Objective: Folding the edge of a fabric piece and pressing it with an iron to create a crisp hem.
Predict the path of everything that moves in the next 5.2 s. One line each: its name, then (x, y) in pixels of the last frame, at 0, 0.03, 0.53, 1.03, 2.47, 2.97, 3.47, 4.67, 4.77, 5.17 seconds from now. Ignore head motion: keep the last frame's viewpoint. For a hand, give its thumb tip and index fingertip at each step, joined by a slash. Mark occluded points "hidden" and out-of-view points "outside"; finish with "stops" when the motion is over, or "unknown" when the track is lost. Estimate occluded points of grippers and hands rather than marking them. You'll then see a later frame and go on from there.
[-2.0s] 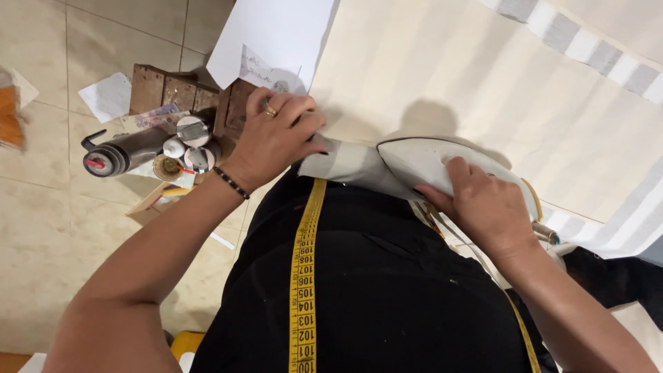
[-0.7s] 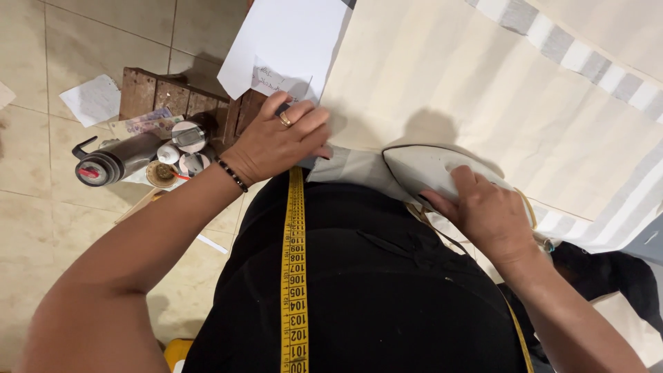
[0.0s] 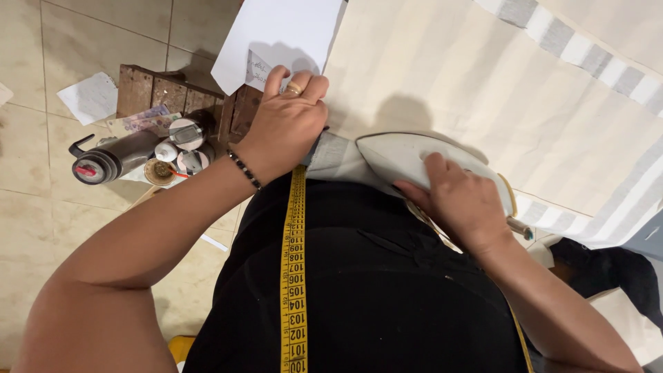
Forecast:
white clothes iron: (435, 169) (432, 167) (400, 150) (388, 150) outside (655, 222) hidden hidden hidden hidden
cream fabric piece: (487, 98) (486, 99) (487, 105) (487, 105) (487, 105) (487, 105) (487, 105) (510, 119) (510, 120) (505, 116)
left hand: (299, 121)/(302, 131) (298, 121)/(302, 131) (299, 127)/(294, 112) (297, 111)/(291, 117) (390, 180)/(411, 160) (382, 186)/(400, 161) (355, 160)/(371, 143) (351, 120)/(362, 102) (345, 122)/(361, 108) (337, 98)/(339, 99)
right hand: (398, 189)/(430, 164) (393, 188)/(427, 165) (355, 168)/(398, 154) (349, 169)/(389, 154) outside outside (611, 229)/(619, 218) (436, 155)/(435, 156) (436, 156)/(435, 155) (442, 162)/(444, 156)

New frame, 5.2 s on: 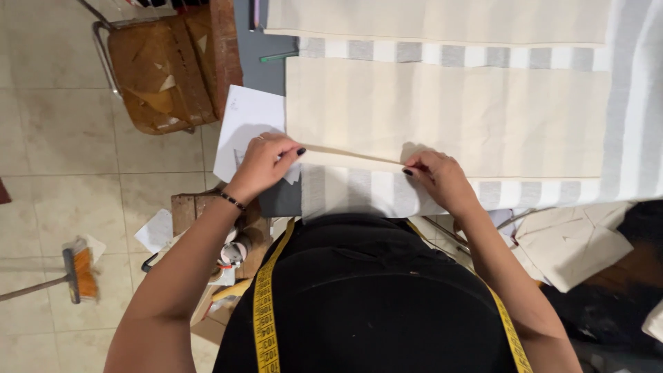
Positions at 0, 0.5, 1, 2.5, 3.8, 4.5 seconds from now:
cream fabric piece: (445, 118) (463, 112) (472, 102) (426, 118) (425, 119) (422, 121)
left hand: (301, 153)/(303, 153) (295, 123)/(295, 128) (282, 104)/(283, 108) (393, 180)/(388, 179) (382, 170)/(371, 176) (376, 176)/(369, 181)
right hand: (406, 171)/(406, 166) (490, 162)/(490, 153) (515, 123)/(515, 116) (401, 180)/(401, 176) (392, 180)/(396, 178) (383, 180)/(386, 178)

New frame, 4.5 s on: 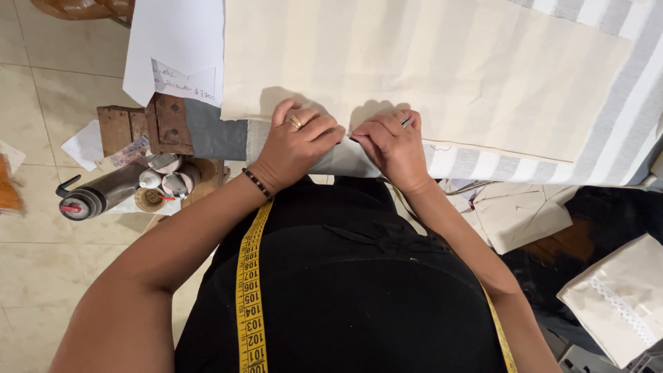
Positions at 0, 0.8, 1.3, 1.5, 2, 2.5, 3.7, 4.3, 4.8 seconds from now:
left hand: (343, 129)/(334, 134) (338, 121)/(327, 123) (339, 115)/(323, 119) (350, 131)/(331, 132) (343, 116)/(327, 119) (340, 120)/(326, 119) (323, 116)/(319, 123) (338, 127)/(324, 132) (330, 128)/(320, 130)
right hand: (351, 134)/(356, 132) (367, 138)/(367, 131) (365, 131)/(371, 132) (366, 131)/(373, 132) (367, 130)/(373, 130) (375, 134)/(381, 130) (341, 132)/(344, 129) (351, 139)/(355, 138) (364, 131)/(371, 129)

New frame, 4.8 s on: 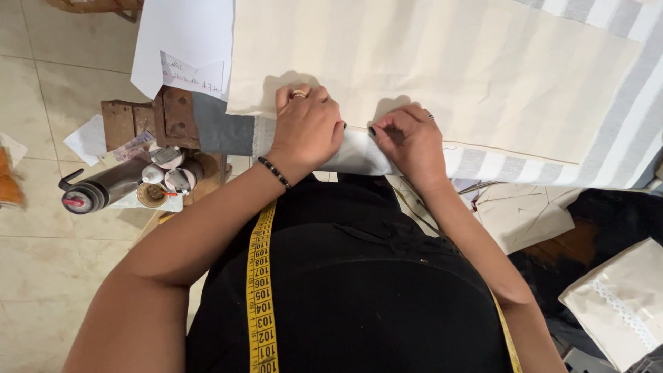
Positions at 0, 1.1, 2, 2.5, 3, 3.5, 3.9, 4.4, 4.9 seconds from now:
white clothes iron: hidden hidden outside outside (523, 172) (451, 151) (418, 141) stops
cream fabric piece: (425, 64) (419, 62) (412, 68) (407, 74) (422, 72) (408, 71) (400, 64) (392, 64) (394, 68)
left hand: (337, 125)/(327, 127) (336, 123)/(325, 126) (336, 121)/(329, 134) (319, 128)/(310, 131) (341, 125)/(331, 140) (329, 114)/(323, 135) (308, 123)/(318, 131) (316, 121)/(306, 124) (316, 116)/(302, 124)
right hand: (372, 128)/(380, 127) (368, 142)/(359, 135) outside outside (513, 189)/(541, 172) (425, 172)/(456, 145) (390, 165)/(419, 135) (386, 165)/(418, 144) (385, 166)/(418, 144)

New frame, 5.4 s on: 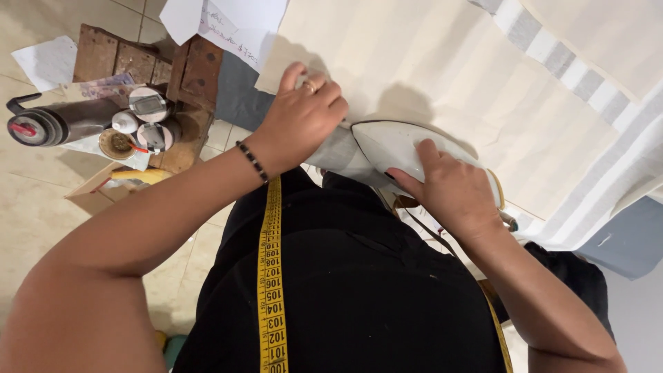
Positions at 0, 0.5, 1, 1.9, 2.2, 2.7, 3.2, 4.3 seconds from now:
white clothes iron: (425, 161) (431, 165) (419, 158) (414, 157) stops
cream fabric piece: (440, 88) (437, 88) (432, 88) (424, 85) (423, 84) (423, 86) (424, 85) (435, 88)
left hand: (332, 109)/(331, 116) (325, 108)/(326, 122) (322, 100)/(319, 123) (307, 98)/(310, 107) (299, 100)/(309, 110) (300, 112)/(315, 116) (302, 106)/(308, 109) (303, 100)/(316, 110)
right hand: (391, 176)/(426, 154) (402, 182)/(435, 159) (385, 175)/(421, 154) stops

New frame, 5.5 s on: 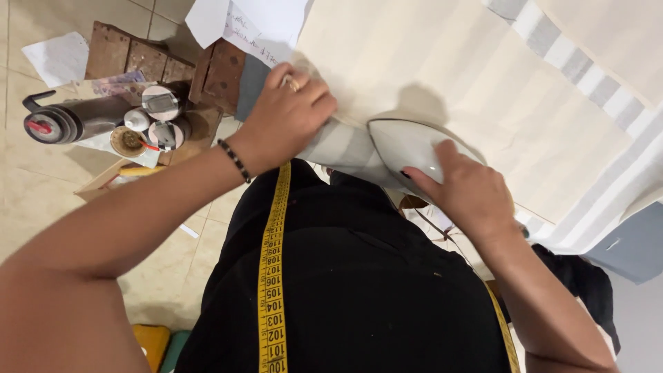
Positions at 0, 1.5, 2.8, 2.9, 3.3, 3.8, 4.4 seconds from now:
white clothes iron: (437, 162) (571, 122) stops
left hand: (329, 110)/(328, 111) (348, 111)/(346, 106) (317, 91)/(312, 108) (317, 88)/(307, 104) (324, 100)/(307, 93) stops
right hand: (408, 174)/(443, 157) (358, 128)/(359, 118) (345, 121)/(348, 123) (346, 121)/(352, 122) (357, 123)/(357, 121) (361, 119)/(366, 119) (430, 156)/(437, 156)

